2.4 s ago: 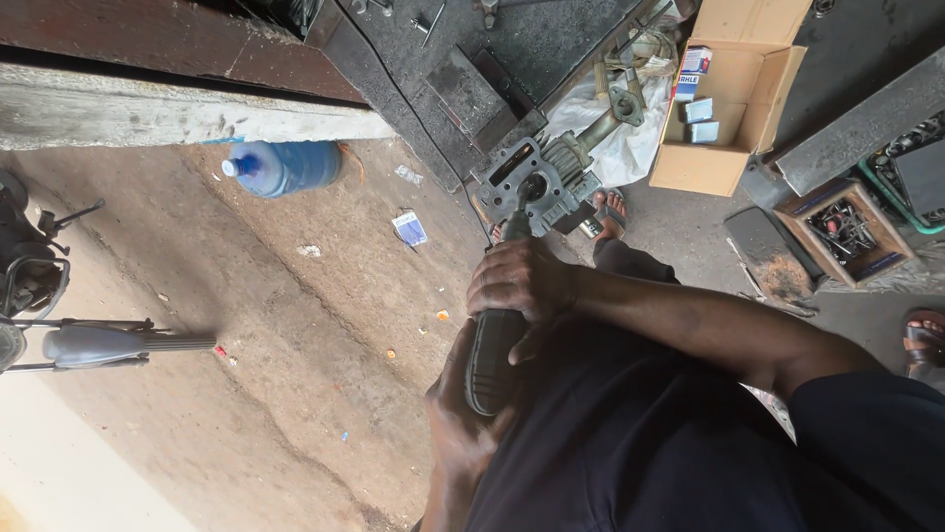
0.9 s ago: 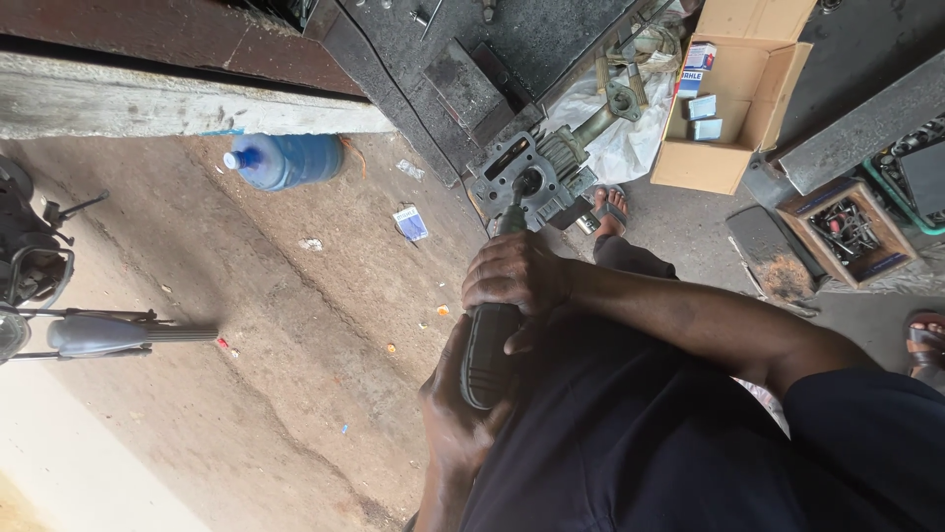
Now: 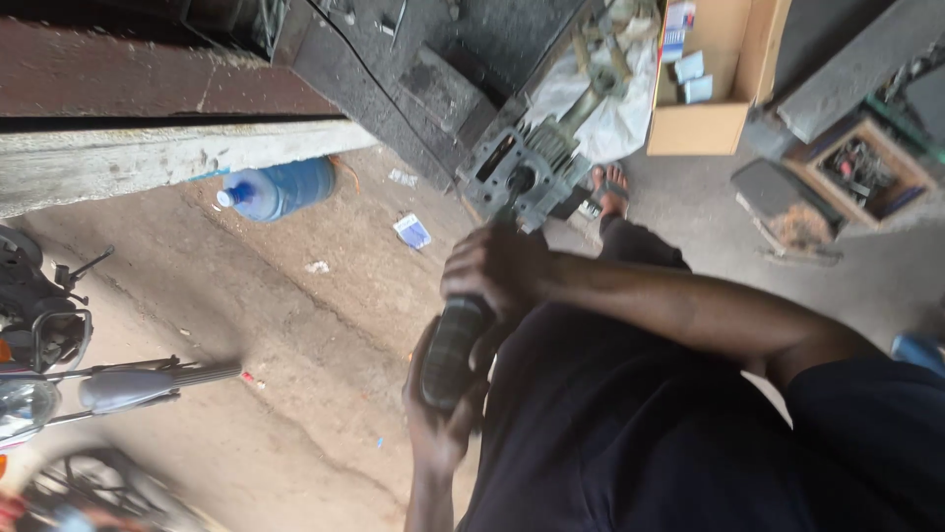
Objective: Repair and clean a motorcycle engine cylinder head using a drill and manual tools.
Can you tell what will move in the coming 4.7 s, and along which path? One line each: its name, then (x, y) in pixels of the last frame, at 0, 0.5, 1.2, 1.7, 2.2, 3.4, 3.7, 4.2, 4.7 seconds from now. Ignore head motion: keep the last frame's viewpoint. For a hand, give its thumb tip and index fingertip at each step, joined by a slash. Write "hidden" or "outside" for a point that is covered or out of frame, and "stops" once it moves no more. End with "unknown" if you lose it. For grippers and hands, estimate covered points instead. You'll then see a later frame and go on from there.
dark corded electric drill: (467, 313) (447, 290) (429, 272) (424, 268) (425, 258) (414, 252) (416, 250) (414, 254) (434, 272)
left hand: (478, 387)/(436, 320) (432, 368)/(421, 294) (411, 339)/(408, 268) (413, 335)/(392, 257) (404, 326)/(404, 261) (389, 314)/(393, 259) (384, 318)/(396, 263) (390, 320)/(397, 259) (406, 329)/(410, 267)
right hand: (476, 364)/(458, 297) (439, 340)/(437, 275) (418, 318)/(427, 249) (416, 317)/(420, 243) (409, 301)/(423, 239) (393, 290)/(420, 233) (395, 289)/(421, 236) (393, 296)/(420, 237) (416, 315)/(429, 245)

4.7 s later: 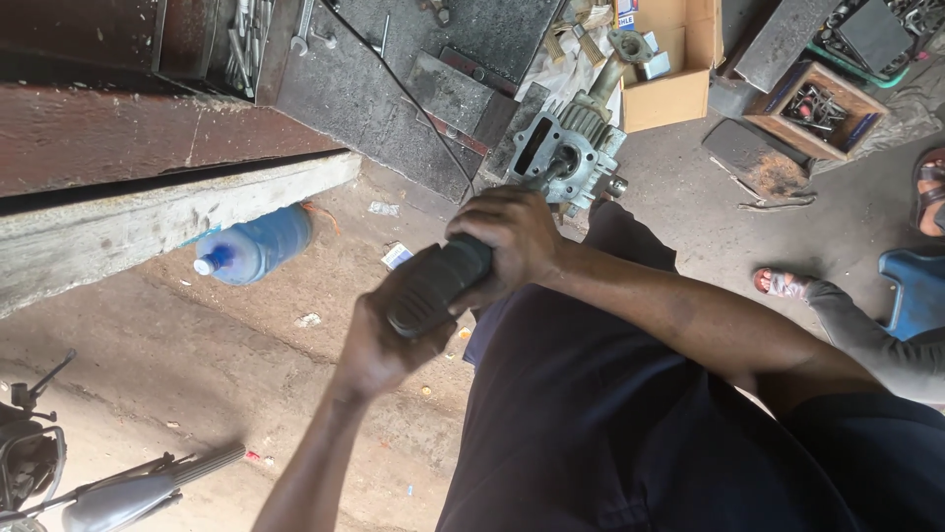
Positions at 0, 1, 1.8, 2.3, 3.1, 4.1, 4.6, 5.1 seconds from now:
dark corded electric drill: (462, 262) (485, 282) (481, 264) (494, 284) (529, 282) (483, 276) (417, 275) (510, 291)
left hand: (442, 321)/(439, 259) (489, 347)/(456, 277) (482, 337)/(452, 261) (511, 348)/(462, 289) (565, 337)/(490, 295) (511, 323)/(476, 291) (433, 323)/(397, 283) (542, 319)/(520, 292)
right hand: (449, 307)/(453, 236) (487, 334)/(468, 260) (476, 316)/(467, 245) (498, 335)/(469, 270) (558, 329)/(505, 273) (496, 320)/(484, 269) (416, 272)/(421, 226) (534, 277)/(510, 250)

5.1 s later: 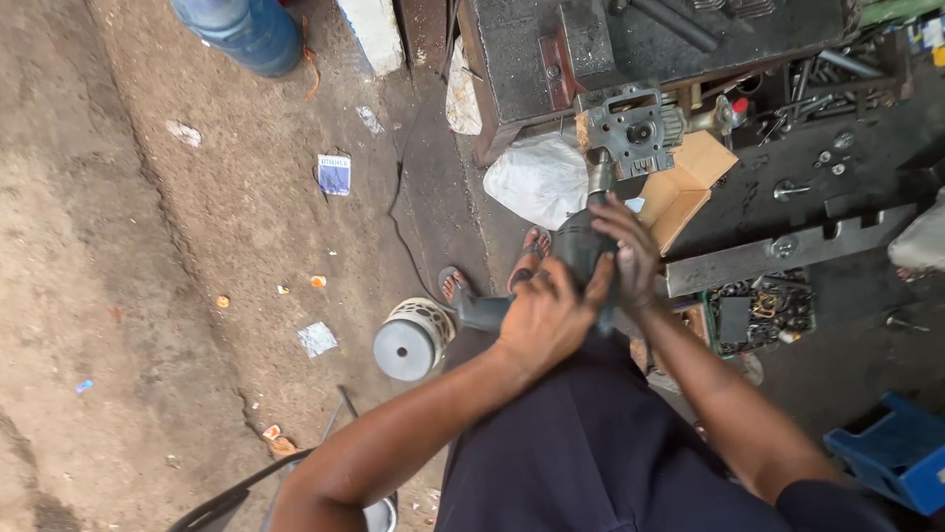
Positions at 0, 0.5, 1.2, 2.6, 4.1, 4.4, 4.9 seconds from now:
dark corded electric drill: (579, 251) (530, 241) (515, 236) (606, 257) (520, 221) (519, 225) (554, 259)
left hand: (581, 294)/(604, 252) (524, 294)/(509, 225) (516, 269)/(498, 246) (604, 310)/(617, 268) (506, 277)/(489, 221) (505, 286)/(487, 223) (524, 323)/(534, 249)
right hand: (630, 246)/(595, 224) (517, 240)/(516, 214) (511, 231)/(506, 214) (650, 249)/(629, 228) (556, 160)/(537, 175) (550, 173)/(532, 184) (590, 187)/(536, 215)

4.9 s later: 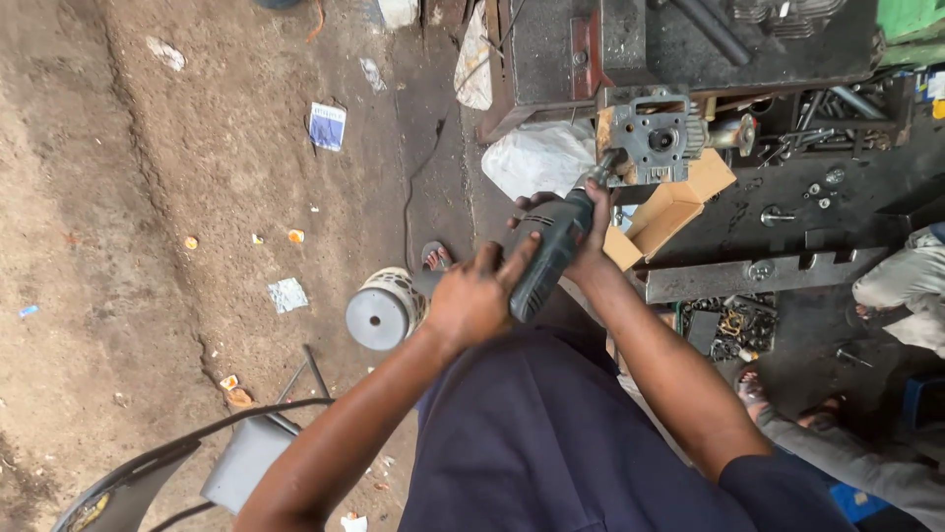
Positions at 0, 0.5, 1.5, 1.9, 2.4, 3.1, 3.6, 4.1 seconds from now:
dark corded electric drill: (549, 247) (541, 244) (539, 247) (533, 246) (530, 238) (530, 243) (524, 232) (522, 231)
left hand: (510, 307)/(534, 232) (503, 303)/(520, 228) (501, 279)/(525, 246) (502, 302)/(513, 231) (505, 292)/(511, 227) (502, 290)/(510, 235) (511, 294)/(498, 218) (504, 291)/(494, 215)
right hand: (596, 181)/(536, 200) (556, 186)/(554, 188) (559, 190)/(542, 180) (555, 185)/(549, 182) (555, 176)/(549, 176) (556, 180)/(546, 175) (551, 181)/(544, 187) (554, 181)/(544, 189)

